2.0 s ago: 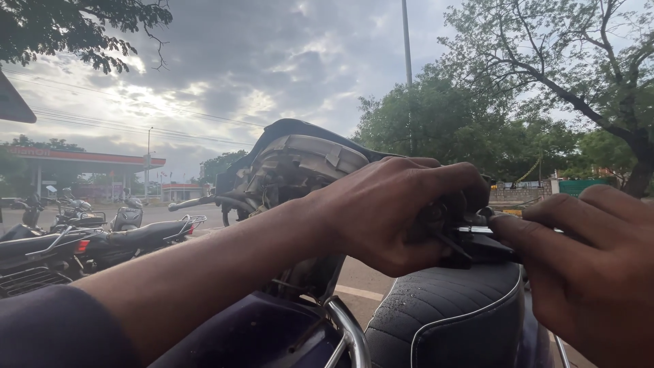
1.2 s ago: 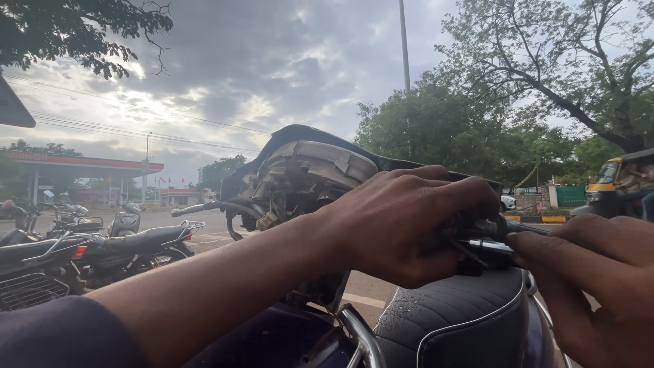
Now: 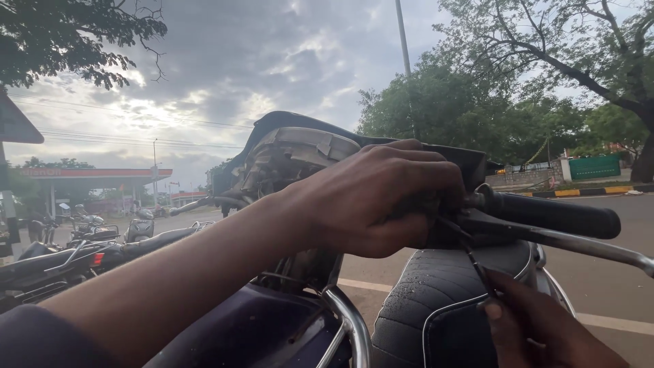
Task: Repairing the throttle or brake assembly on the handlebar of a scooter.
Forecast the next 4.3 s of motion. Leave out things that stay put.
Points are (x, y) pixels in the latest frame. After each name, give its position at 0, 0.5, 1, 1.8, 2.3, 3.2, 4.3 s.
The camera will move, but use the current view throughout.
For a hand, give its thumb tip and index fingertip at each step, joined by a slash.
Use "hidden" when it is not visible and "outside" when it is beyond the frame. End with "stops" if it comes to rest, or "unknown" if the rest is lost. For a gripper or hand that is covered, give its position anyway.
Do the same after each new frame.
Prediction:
small metal screwdriver: (484, 279) (461, 269) (464, 261) (480, 284) (457, 276) (443, 256) (434, 263)
left hand: (416, 228)/(448, 202) (429, 229)/(455, 200) (429, 227)/(460, 194) (423, 230)/(459, 188) (415, 232)/(450, 206) (423, 241)/(446, 196) (408, 239)/(450, 211)
right hand: (499, 305)/(495, 276) (463, 292)/(468, 268) (467, 290)/(474, 264) (495, 316)/(493, 279) (457, 305)/(464, 275) (451, 285)/(452, 244) (434, 287)/(444, 260)

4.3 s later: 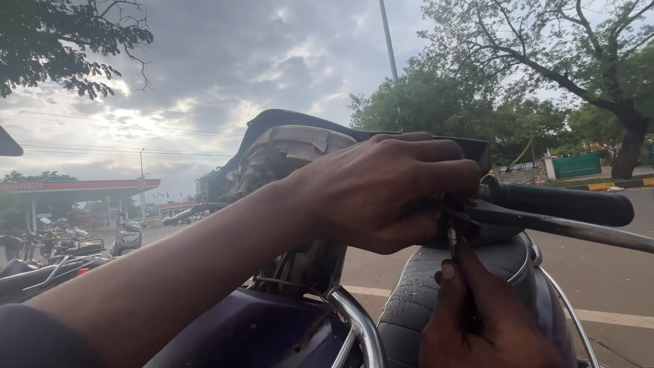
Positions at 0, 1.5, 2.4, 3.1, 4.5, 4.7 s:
small metal screwdriver: (454, 248) (450, 234) (486, 199) (478, 200) (521, 204) (513, 209)
left hand: (432, 220)/(474, 190) (426, 213)/(467, 178) (439, 221)/(479, 164) (453, 224)/(484, 154) (464, 222)/(505, 139) (466, 223)/(507, 133)
right hand: (455, 271)/(463, 245) (456, 264)/(456, 240) (530, 214)/(505, 186) (520, 214)/(490, 203) (537, 224)/(521, 200) (547, 223)/(533, 193)

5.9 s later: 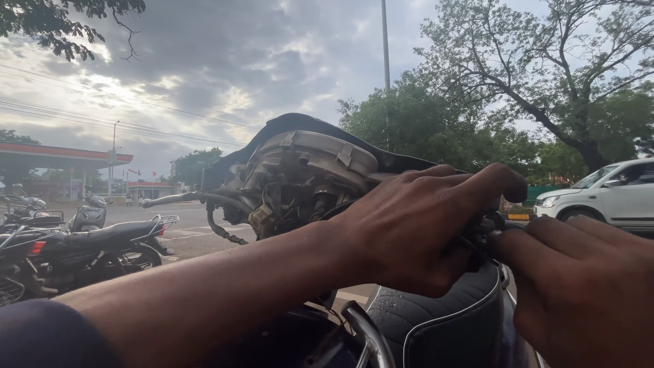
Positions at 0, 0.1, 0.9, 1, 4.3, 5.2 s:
left hand: (471, 258)/(513, 187) (469, 258)/(512, 187) (466, 257)/(514, 183) (461, 258)/(511, 184) (486, 292)/(468, 214) (501, 265)/(475, 212)
right hand: (524, 272)/(500, 244) (522, 270)/(499, 244) (522, 254)/(508, 228) (518, 257)/(506, 231) outside (521, 278)/(525, 251)

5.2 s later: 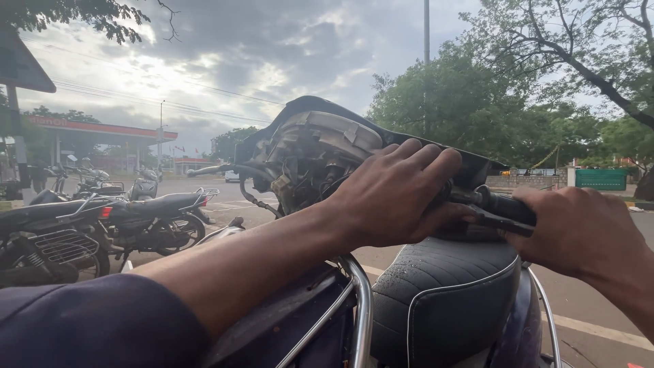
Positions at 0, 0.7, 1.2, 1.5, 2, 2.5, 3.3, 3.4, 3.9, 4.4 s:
left hand: (466, 211)/(449, 167) (469, 244)/(448, 174) (456, 231)/(446, 172) (455, 233)/(443, 173) (458, 230)/(449, 168) (470, 218)/(446, 167) (474, 213)/(451, 167) (476, 213)/(451, 167) (469, 241)/(454, 170) (462, 225)/(448, 167)
right hand: (505, 235)/(514, 211) (490, 261)/(519, 213) (481, 247)/(519, 214) (496, 238)/(520, 208) (561, 245)/(520, 184) (551, 253)/(523, 178) (500, 244)/(518, 210) (500, 238)/(522, 213) (505, 265)/(522, 191) (496, 245)/(535, 221)

